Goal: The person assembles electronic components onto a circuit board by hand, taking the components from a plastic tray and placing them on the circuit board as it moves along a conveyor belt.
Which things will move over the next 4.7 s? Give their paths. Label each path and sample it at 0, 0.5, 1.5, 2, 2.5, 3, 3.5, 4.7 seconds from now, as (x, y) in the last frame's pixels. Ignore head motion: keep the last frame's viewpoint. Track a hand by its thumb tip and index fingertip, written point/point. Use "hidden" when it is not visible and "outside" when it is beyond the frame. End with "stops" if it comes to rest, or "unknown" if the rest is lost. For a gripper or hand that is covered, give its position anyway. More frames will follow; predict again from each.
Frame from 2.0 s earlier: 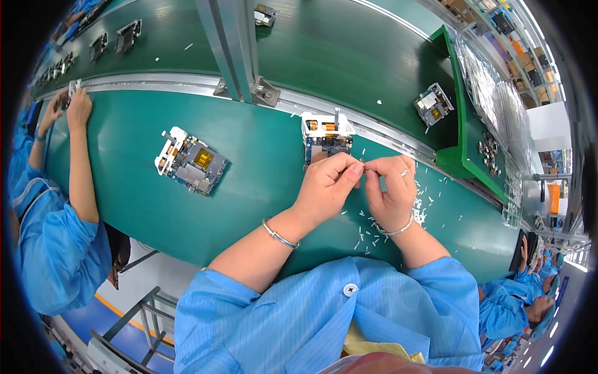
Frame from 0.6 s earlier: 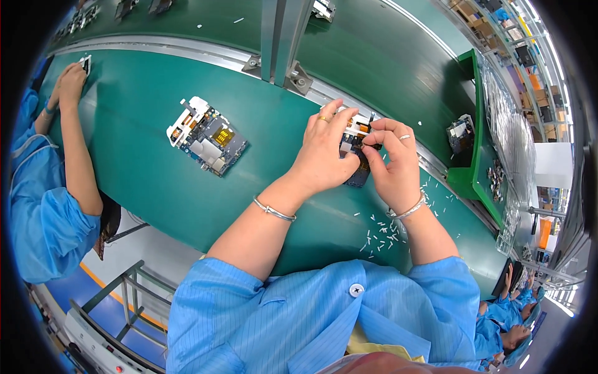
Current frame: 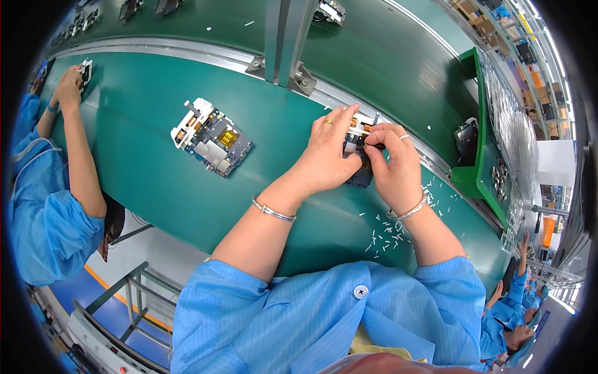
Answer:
circuit board with white plastic bracket: (357, 150) (357, 150) (363, 149) (437, 86) (451, 103) (467, 122) stops
circuit board with white plastic bracket: (330, 11) (330, 11) (330, 11) (330, 11) (354, 21) (370, 86) (391, 169) (379, 167)
left hand: (351, 156)/(356, 107) (352, 145)/(354, 108) (350, 146)/(346, 102) (355, 137)/(348, 102) (361, 137)/(360, 113) (357, 117)/(325, 83) (364, 139)/(361, 129) (360, 134)/(356, 126)
right hand: (370, 150)/(373, 143) (370, 149)/(374, 143) (369, 150)/(377, 134) (421, 114)/(422, 102) (366, 39)/(378, 11) (374, 103)/(386, 84) (417, 191)/(429, 171) (488, 165)/(488, 163)

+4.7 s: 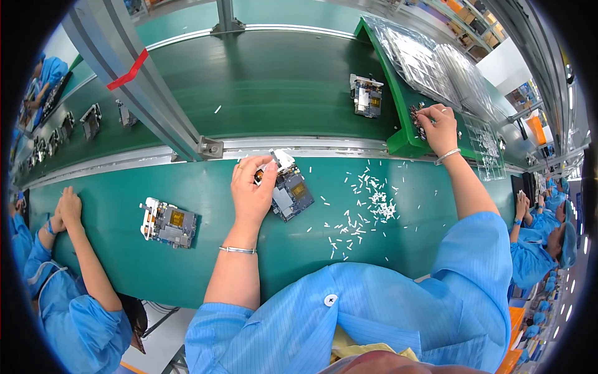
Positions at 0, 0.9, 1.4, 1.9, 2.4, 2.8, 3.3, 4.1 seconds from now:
circuit board with white plastic bracket: (288, 187) (286, 186) (286, 187) (275, 176) (275, 176) (275, 176) (275, 176) (285, 186)
small electronic component: hidden hidden hidden (310, 184) (310, 179) (316, 185) (311, 197) (295, 188)
left hand: (274, 166)/(269, 161) (275, 164)/(269, 160) (274, 165)/(268, 159) (305, 195)/(302, 185) (300, 191)/(300, 181) (305, 193)/(307, 189) (299, 194)/(305, 197) (274, 195)/(266, 162)
right hand: (420, 116)/(420, 115) (435, 110)/(435, 114) (437, 121)/(430, 116) (313, 189)/(316, 176) (312, 187)/(314, 186) (335, 190)/(338, 190) (334, 184)/(329, 178) (305, 186)/(301, 181)

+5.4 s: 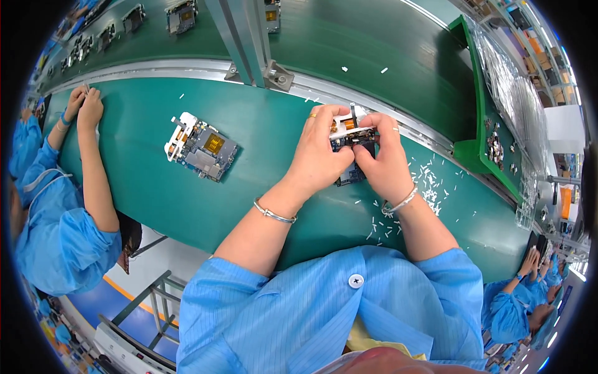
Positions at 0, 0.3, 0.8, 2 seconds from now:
circuit board with white plastic bracket: (352, 148) (353, 143) (399, 70) (415, 79)
left hand: (345, 152)/(345, 118) (347, 146)/(339, 102) (354, 141)/(347, 106) (377, 169)/(376, 159)
right hand: (357, 149)/(365, 125) (367, 141)/(371, 121) (414, 100)/(407, 78) (406, 147)/(395, 144)

